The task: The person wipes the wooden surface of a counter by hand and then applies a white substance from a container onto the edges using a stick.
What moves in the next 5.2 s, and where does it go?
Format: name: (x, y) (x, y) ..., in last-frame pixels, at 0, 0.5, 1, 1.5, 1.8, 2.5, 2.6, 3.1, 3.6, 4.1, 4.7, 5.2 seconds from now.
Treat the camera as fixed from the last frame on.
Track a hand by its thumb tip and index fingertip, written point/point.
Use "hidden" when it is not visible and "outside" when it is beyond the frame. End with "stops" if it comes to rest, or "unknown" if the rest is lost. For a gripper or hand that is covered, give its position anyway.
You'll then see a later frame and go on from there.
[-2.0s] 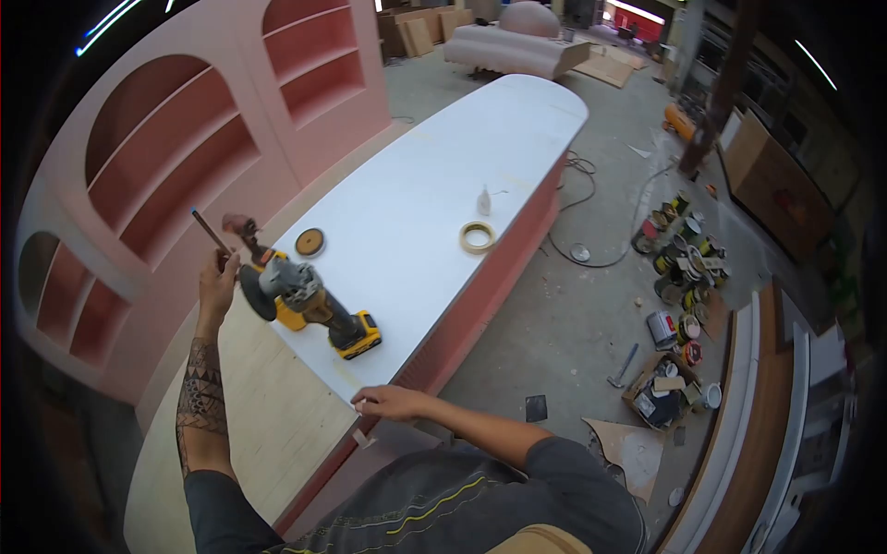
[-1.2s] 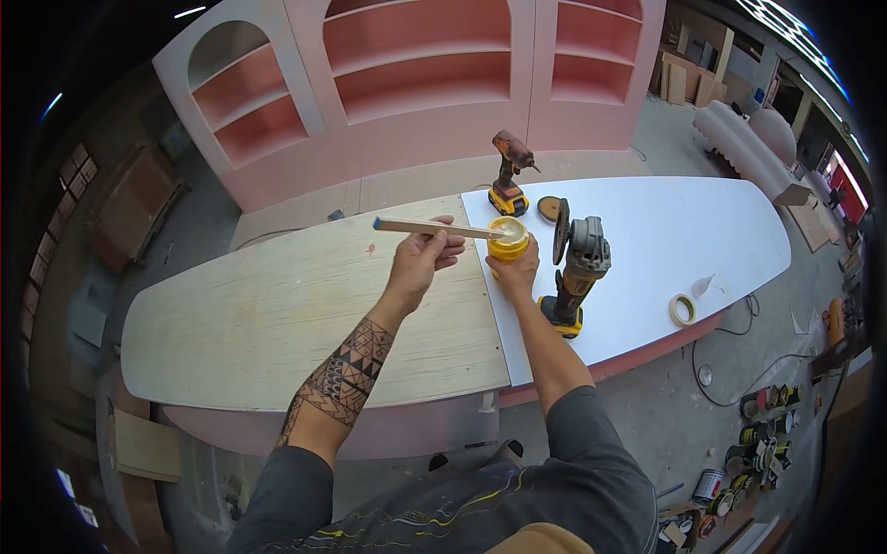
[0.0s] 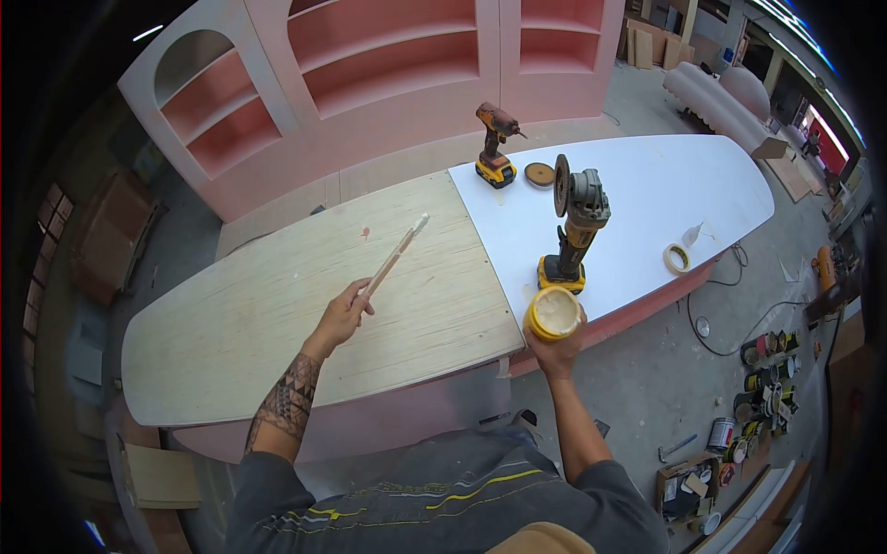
thin wooden stick: (391, 260) (409, 209) (409, 196) (411, 208) (404, 196) (408, 193) (409, 193) (413, 214) (419, 244) (410, 200) (420, 222) (421, 244)
yellow jar of white paste: (553, 316) (624, 285) (620, 266) stops
left hand: (367, 295)/(371, 284) (392, 228)/(395, 218) (392, 209)/(395, 202) (391, 222)/(395, 215) (390, 209)/(392, 202) (391, 208)/(395, 199) (392, 207)/(396, 198) (395, 228)/(400, 220) (398, 259)/(405, 249) (398, 213)/(402, 204) (404, 239)/(408, 228) (405, 262)/(412, 250)
right hand: (525, 329)/(571, 300) (602, 280)/(643, 287) (597, 268)/(637, 267) stops

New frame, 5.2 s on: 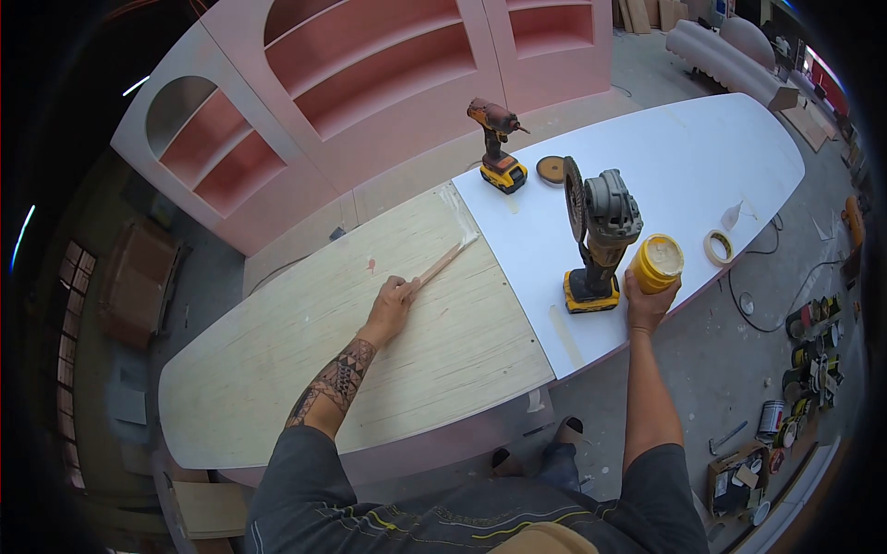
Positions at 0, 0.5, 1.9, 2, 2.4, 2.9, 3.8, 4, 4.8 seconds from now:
thin wooden stick: (430, 273) (435, 275) (437, 432) (436, 436) (422, 435) (428, 336) (445, 347) (447, 364) (443, 449)
yellow jar of white paste: (657, 265) (655, 265) (583, 394) (564, 404) (558, 399) (624, 384) (658, 427) (642, 423) (555, 430)
left hand: (415, 296)/(420, 281) (418, 304)/(422, 288) (417, 437)/(425, 423) (426, 442)/(435, 429) (406, 439)/(414, 426) (407, 362)/(412, 345) (432, 359)/(444, 346) (434, 376)/(450, 365) (431, 459)/(452, 447)
right hand: (629, 271)/(673, 266) (629, 272)/(672, 265) (569, 407)/(609, 374) (555, 419)/(587, 383) (546, 414)/(581, 378) (596, 404)/(639, 376) (633, 440)/(673, 425) (614, 439)/(656, 419) (554, 443)/(578, 411)

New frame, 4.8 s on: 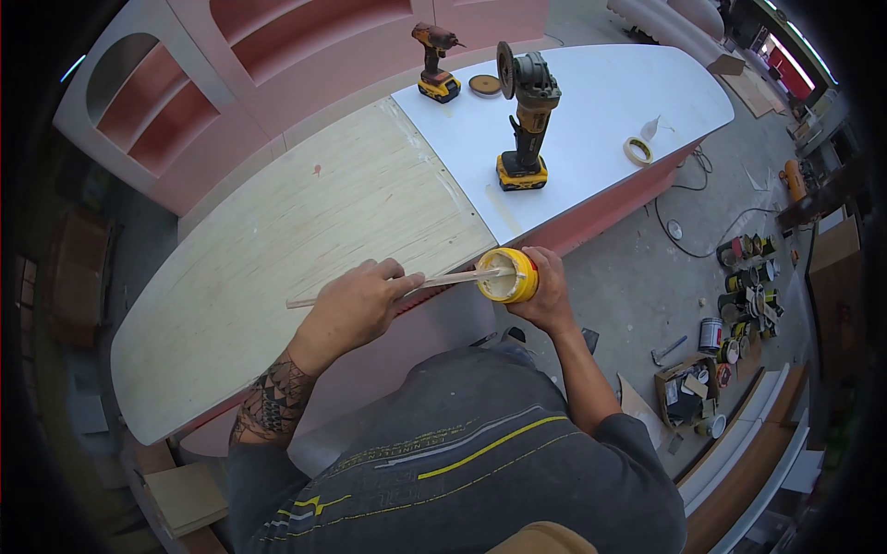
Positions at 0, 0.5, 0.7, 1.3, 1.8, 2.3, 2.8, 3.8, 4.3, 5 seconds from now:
thin wooden stick: (409, 284) (400, 258) (398, 251) (414, 257) (405, 279) (412, 265) (373, 291) (382, 301) (336, 256) (282, 215)
yellow jar of white paste: (507, 277) (538, 262) (558, 264) (582, 281) (563, 288) (552, 298) (546, 301) (465, 241) (438, 195) (381, 218)
left hand: (399, 295)/(417, 282) (366, 277)/(378, 265) (375, 268)/(382, 255) (391, 279)/(403, 262) (391, 296)/(410, 278) (397, 280)/(409, 267) (368, 301)/(382, 291) (384, 307)/(391, 284) (330, 311)/(330, 295) (282, 222)/(278, 212)
right hand: (508, 295)/(526, 251) (524, 285)/(554, 249) (541, 285)/(575, 253) (563, 299)/(599, 273) (543, 308)/(580, 280) (532, 319)/(570, 289) (526, 324)/(563, 288) (481, 260)/(467, 208) (432, 226)/(449, 178) (366, 242)/(392, 199)

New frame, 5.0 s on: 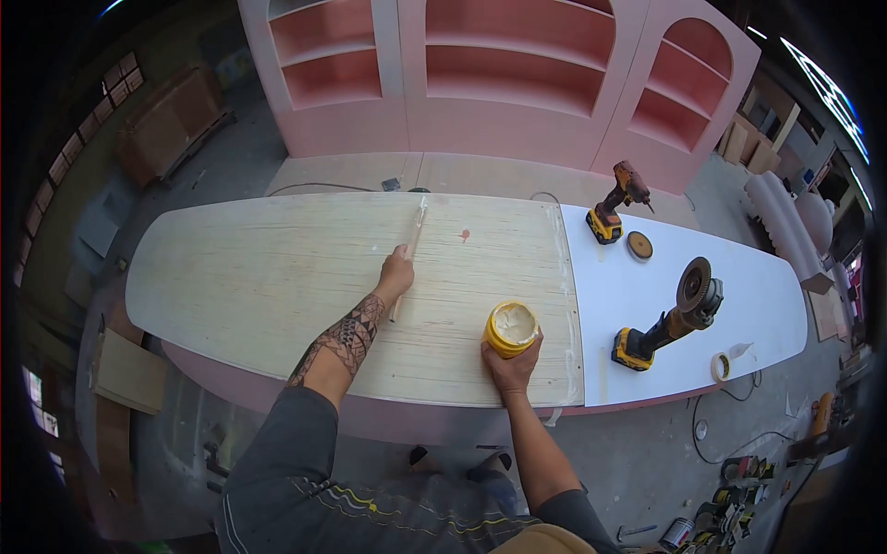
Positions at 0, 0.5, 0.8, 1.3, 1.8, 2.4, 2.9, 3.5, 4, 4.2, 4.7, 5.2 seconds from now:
thin wooden stick: (410, 253) (441, 238) (466, 235) (419, 240) (438, 244) (446, 243) (473, 244) (499, 241) (515, 238) (496, 232) (504, 230) (462, 237)
left hand: (408, 261)/(406, 247) (440, 251)/(439, 235) (461, 251)/(463, 235) (416, 253)/(417, 238) (438, 254)/(435, 237) (446, 252)/(446, 237) (471, 255)/(472, 238) (492, 253)/(498, 236) (507, 253)/(515, 237) (490, 246)/(495, 233) (500, 233)/(506, 231) (463, 235)/(469, 241)

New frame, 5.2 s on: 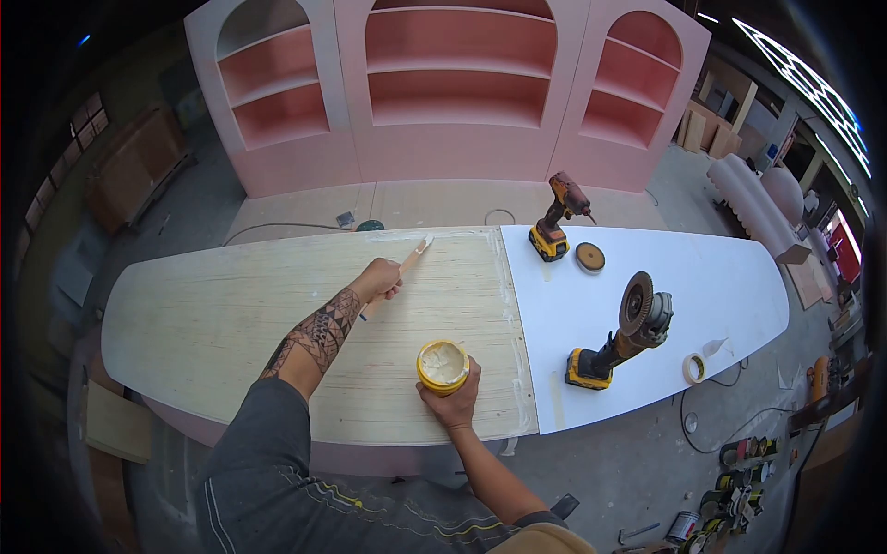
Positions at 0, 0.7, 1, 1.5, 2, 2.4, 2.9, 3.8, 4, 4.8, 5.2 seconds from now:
thin wooden stick: (396, 276) (362, 273) (326, 295) (320, 382) (309, 450) (214, 405) (215, 313) (274, 284) (283, 281) (324, 277) (334, 273)
yellow jar of white paste: (442, 368) (444, 366) (446, 366) (434, 369) (381, 409) (366, 376) (393, 372) stops
left hand: (396, 273)/(404, 278) (358, 278)/(367, 274) (322, 297)/(331, 290) (285, 394)/(298, 378) (292, 454)/(310, 437) (198, 437)/(208, 419) (214, 326)/(217, 312) (272, 295)/(275, 289) (281, 294)/(284, 289) (324, 290)/(326, 284) (330, 287)/(333, 280)
right hand: (419, 385)/(464, 355) (421, 385)/(462, 357) (420, 383)/(466, 353) (414, 387)/(456, 353) (385, 422)/(399, 386) (350, 396)/(386, 363) (367, 380)/(415, 367) stops

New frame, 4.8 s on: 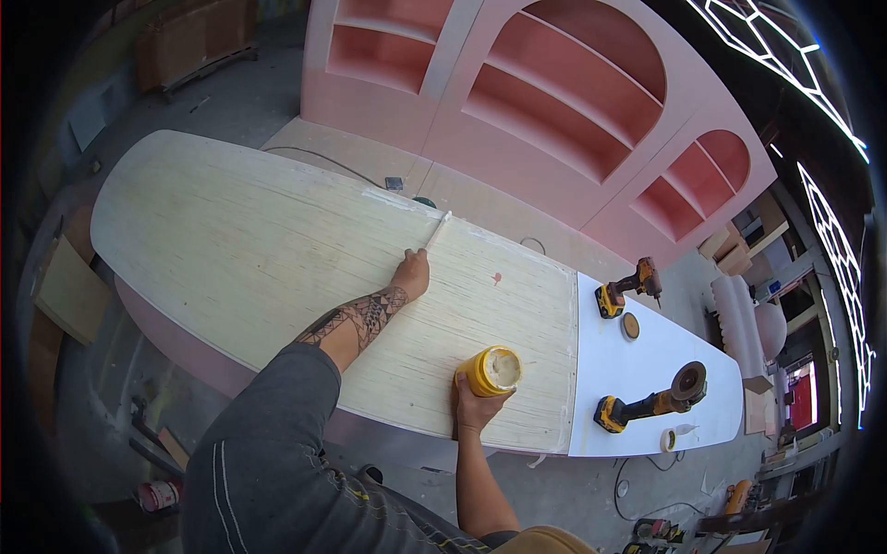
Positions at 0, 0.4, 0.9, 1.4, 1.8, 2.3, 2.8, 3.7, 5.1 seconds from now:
thin wooden stick: (424, 251) (436, 252) (440, 259) (366, 229) (287, 203) (292, 209) (313, 212) (318, 218) (164, 340)
yellow jar of white paste: (489, 373) (488, 373) (490, 372) (490, 371) (490, 373) (490, 375) (490, 375) (488, 372) (258, 352)
left hand: (420, 264)/(420, 258) (428, 264)/(429, 257) (435, 274)/(435, 265) (363, 246)/(364, 229) (285, 211)/(286, 200) (288, 220)/(290, 211) (309, 227)/(312, 218) (315, 230)/(321, 219) (154, 344)/(168, 332)
right hand: (462, 372)/(507, 372) (460, 372)/(508, 369) (460, 373)/(506, 371) (462, 374)/(504, 371) (462, 374)/(502, 368) (464, 375)/(499, 370) (462, 376)/(504, 369) (462, 374)/(506, 370) (266, 375)/(271, 335)

